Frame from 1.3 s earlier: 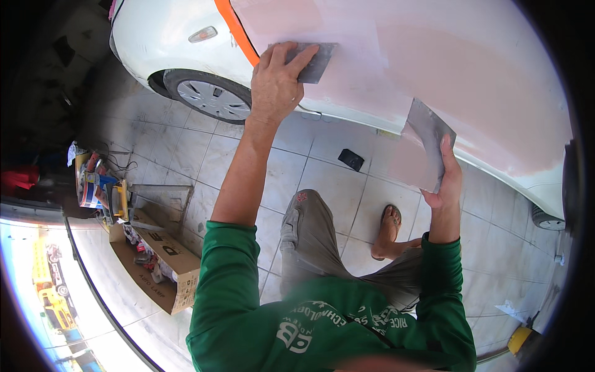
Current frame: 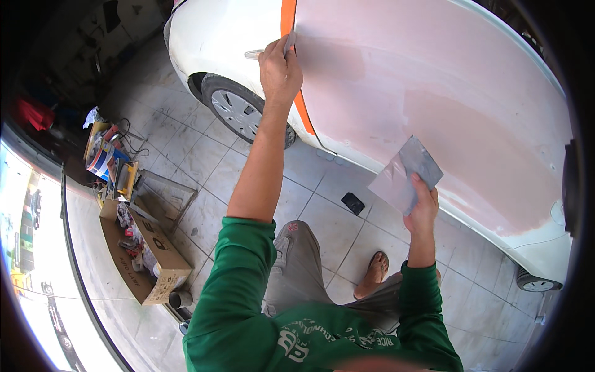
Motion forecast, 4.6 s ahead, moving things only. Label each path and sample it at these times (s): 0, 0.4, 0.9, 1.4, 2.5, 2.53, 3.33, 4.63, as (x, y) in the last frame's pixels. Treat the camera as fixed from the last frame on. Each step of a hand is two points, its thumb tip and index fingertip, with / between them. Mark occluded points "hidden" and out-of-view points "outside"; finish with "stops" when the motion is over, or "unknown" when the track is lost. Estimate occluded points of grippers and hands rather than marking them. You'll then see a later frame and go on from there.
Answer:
small metal putty spreader: (289, 43) (357, 53) (318, 40) (383, 171) (327, 68) (327, 69) (335, 81) (287, 25)
large metal plate with pink filler: (406, 176) (414, 180) (416, 181) (412, 174) (429, 188) (430, 188) (429, 186) (416, 181)
left hand: (290, 51)/(287, 37) (348, 68)/(344, 46) (322, 53)/(314, 33) (377, 173)/(398, 153) (317, 81)/(336, 56) (317, 83)/(336, 58) (317, 94)/(342, 70) (285, 34)/(284, 17)
right hand: (416, 176)/(412, 167) (425, 180)/(419, 171) (428, 182)/(424, 173) (425, 176)/(414, 167) (443, 189)/(432, 174) (443, 189)/(432, 175) (441, 186)/(430, 172) (432, 181)/(420, 168)

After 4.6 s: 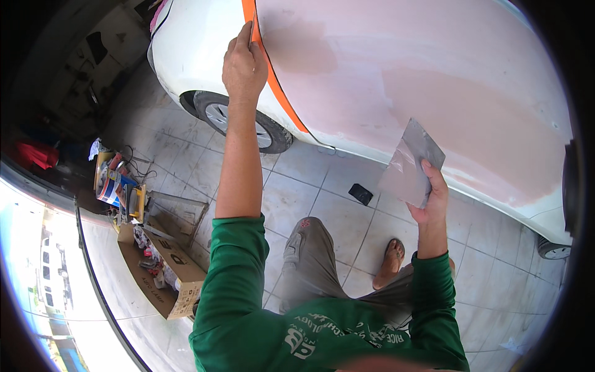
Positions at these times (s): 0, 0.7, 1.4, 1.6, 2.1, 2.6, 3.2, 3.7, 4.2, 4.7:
small metal putty spreader: (253, 33) (367, 179) (289, 185) (321, 191) (349, 207) (341, 211) (367, 256) (382, 242) (394, 261) (418, 280)
large metal plate with pink filler: (412, 164) (418, 169) (351, 183) (354, 175) (384, 201) (409, 236) (433, 251) (427, 266) (447, 262) (427, 306)
left hand: (253, 42)/(249, 26) (365, 186)/(382, 172) (287, 188)/(302, 176) (325, 188)/(338, 182) (340, 220)/(355, 210) (337, 214)/(341, 200) (354, 263)/(372, 266) (369, 249)/(385, 242) (381, 280)/(400, 276) (399, 302)/(420, 290)
right hand: (427, 161)/(415, 150) (431, 166)/(414, 155) (357, 172)/(347, 184) (349, 185)/(349, 192) (396, 193)/(384, 191) (425, 234)/(415, 227) (448, 252)/(439, 242) (437, 269)/(431, 258) (462, 262)/(451, 250) (437, 309)/(431, 297)

